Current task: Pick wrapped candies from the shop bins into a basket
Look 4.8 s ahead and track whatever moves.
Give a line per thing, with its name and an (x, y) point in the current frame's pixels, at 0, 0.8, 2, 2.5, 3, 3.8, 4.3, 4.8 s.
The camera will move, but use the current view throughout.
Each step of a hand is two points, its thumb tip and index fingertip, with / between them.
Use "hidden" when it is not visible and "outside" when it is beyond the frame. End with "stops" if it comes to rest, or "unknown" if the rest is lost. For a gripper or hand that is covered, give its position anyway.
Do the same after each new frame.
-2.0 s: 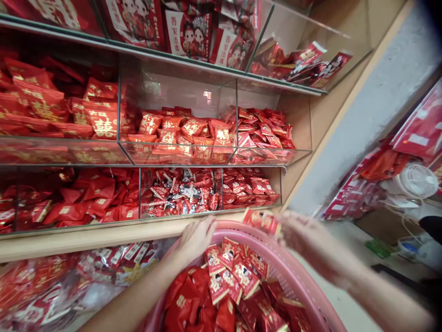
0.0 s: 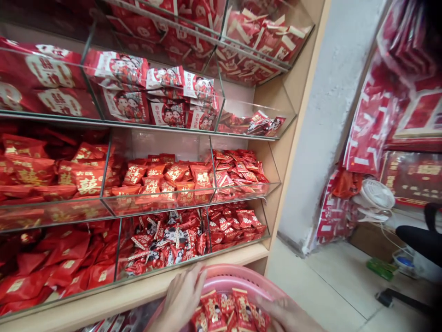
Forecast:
pink plastic basket: (224, 307) (230, 307) outside (227, 323) (228, 312) (230, 298) outside outside
red cartoon candy packet: hidden (222, 179) (235, 304) (242, 306) stops
red cartoon candy packet: hidden hidden hidden hidden hidden (238, 176) (250, 167) (266, 315)
left hand: (204, 270)/(208, 265) (203, 270)/(207, 268) (205, 268)/(206, 277) (202, 270)/(206, 267) unknown
right hand: (253, 287)/outside (221, 178)/(224, 180) (242, 310)/(248, 323) (248, 272)/(266, 317) (237, 163)/(247, 167) (239, 172)/(248, 169) (249, 173)/(257, 174) (268, 328)/(270, 318)

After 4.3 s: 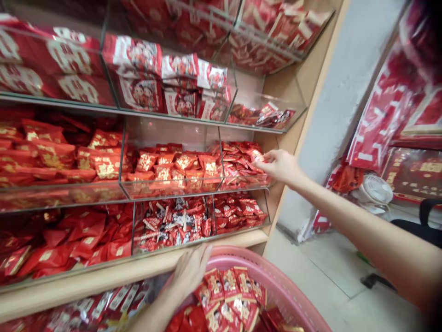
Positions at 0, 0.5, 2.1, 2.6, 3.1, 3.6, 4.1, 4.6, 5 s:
pink plastic basket: (238, 302) (237, 325) (234, 300) (239, 278) (234, 282) (229, 286) (243, 312) outside outside
red cartoon candy packet: (256, 159) (264, 288) hidden (260, 291) (260, 291) (260, 291) (260, 291) (260, 291) hidden
red cartoon candy packet: hidden hidden hidden hidden hidden (228, 168) (247, 160) (245, 264) (231, 276)
left hand: (209, 248)/(211, 256) (210, 248)/(211, 255) (209, 249)/(211, 251) (199, 261)/(208, 250) unknown
right hand: (254, 164)/(262, 165) (265, 298)/(267, 291) unknown

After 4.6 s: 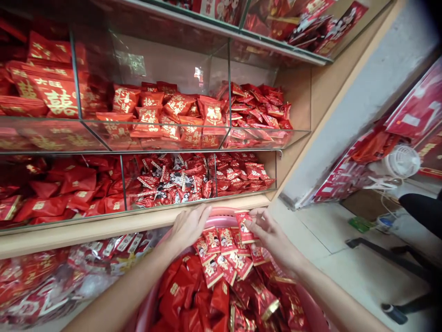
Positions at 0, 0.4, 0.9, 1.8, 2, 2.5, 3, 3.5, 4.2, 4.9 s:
pink plastic basket: (228, 286) (224, 285) (224, 292) (230, 300) (231, 300) (231, 300) (228, 258) (229, 240) (229, 239) (228, 262)
red cartoon candy packet: (245, 227) (228, 237) (220, 245) (221, 264) (222, 265) (224, 264) (231, 258) stops
red cartoon candy packet: hidden hidden hidden hidden hidden hidden hidden (265, 115) (290, 104) (236, 214)
right hand: (248, 219)/(252, 218) (231, 243)/(234, 230) (224, 258)/(224, 235) (235, 274)/(223, 252) (234, 278)/(221, 255) (237, 275)/(221, 256) (247, 244)/(234, 237) (264, 116)/(270, 114) (301, 90)/(298, 98) (255, 226)/(248, 222)

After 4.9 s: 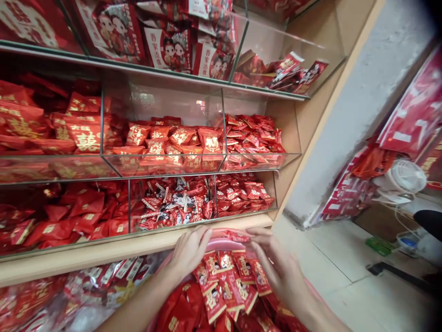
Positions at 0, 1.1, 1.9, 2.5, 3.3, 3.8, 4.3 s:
pink plastic basket: (231, 290) (230, 323) (230, 323) (230, 323) (230, 323) (231, 304) (227, 274)
red cartoon candy packet: (236, 236) (233, 249) (228, 251) (216, 241) (218, 264) stops
left hand: (210, 230)/(211, 239) (222, 237)/(222, 248) (221, 236)/(215, 252) (210, 230)/(203, 245) (214, 246)/(206, 261) (218, 245)/(217, 252) (222, 244)/(224, 249)
right hand: (255, 249)/(248, 244) (239, 262)/(244, 277) (253, 249)/(251, 255) (254, 270)/(248, 261) (255, 266)/(248, 256) (255, 269)/(246, 256) unknown

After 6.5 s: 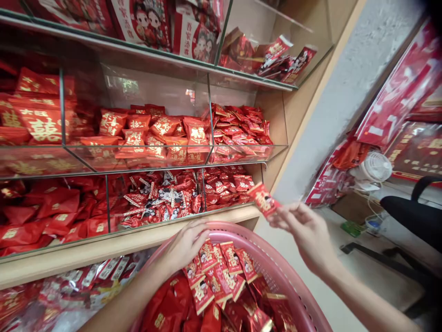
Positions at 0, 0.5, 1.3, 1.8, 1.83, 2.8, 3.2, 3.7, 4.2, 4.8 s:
pink plastic basket: (228, 290) (219, 304) (221, 307) (223, 281) (223, 278) (224, 273) (224, 305) (224, 314) (227, 311) (223, 290)
red cartoon candy packet: (264, 200) (235, 254) (223, 255) stops
red cartoon candy packet: hidden hidden hidden hidden hidden (254, 128) (246, 226) (252, 253) (242, 256) (236, 256)
left hand: (208, 232)/(213, 226) (208, 233)/(215, 228) (208, 234)/(214, 229) (206, 234)/(213, 229) (206, 234)/(213, 229) (207, 234)/(212, 230) (208, 233)/(214, 229) (209, 233)/(215, 230) (208, 233)/(215, 230) (226, 271)/(228, 257)
right hand: (280, 207)/(281, 212) (249, 258)/(257, 267) (232, 265)/(239, 275) (258, 153)/(263, 177) (259, 141)/(265, 163) (259, 126)/(263, 130) (260, 211)/(262, 217) (255, 240)/(261, 244) (239, 238)/(239, 248) (232, 239)/(225, 242)

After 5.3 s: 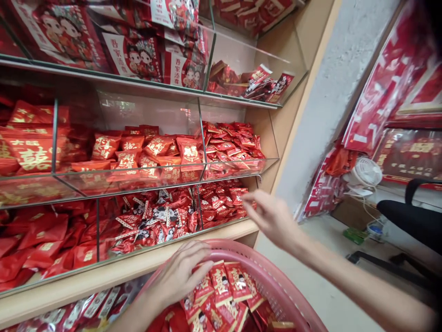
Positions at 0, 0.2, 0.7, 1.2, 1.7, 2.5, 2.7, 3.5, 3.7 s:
pink plastic basket: (221, 298) (223, 297) (220, 293) (224, 314) outside outside outside (217, 306) (218, 302)
red cartoon candy packet: hidden hidden (232, 154) (256, 183) (228, 264) (175, 309) (178, 309) (181, 304) (181, 304)
left hand: (211, 266)/(217, 255) (204, 252)/(210, 250) (202, 251)/(209, 250) (204, 251)/(210, 251) (205, 251)/(210, 261) (201, 248)/(203, 263) stops
right hand: (245, 204)/(238, 203) (238, 157)/(239, 157) (236, 154)/(237, 154) (271, 180)/(275, 185) (237, 264)/(243, 274) (180, 320)/(194, 322) (182, 316)/(193, 318) (237, 151)/(241, 148) (217, 152)/(232, 152)

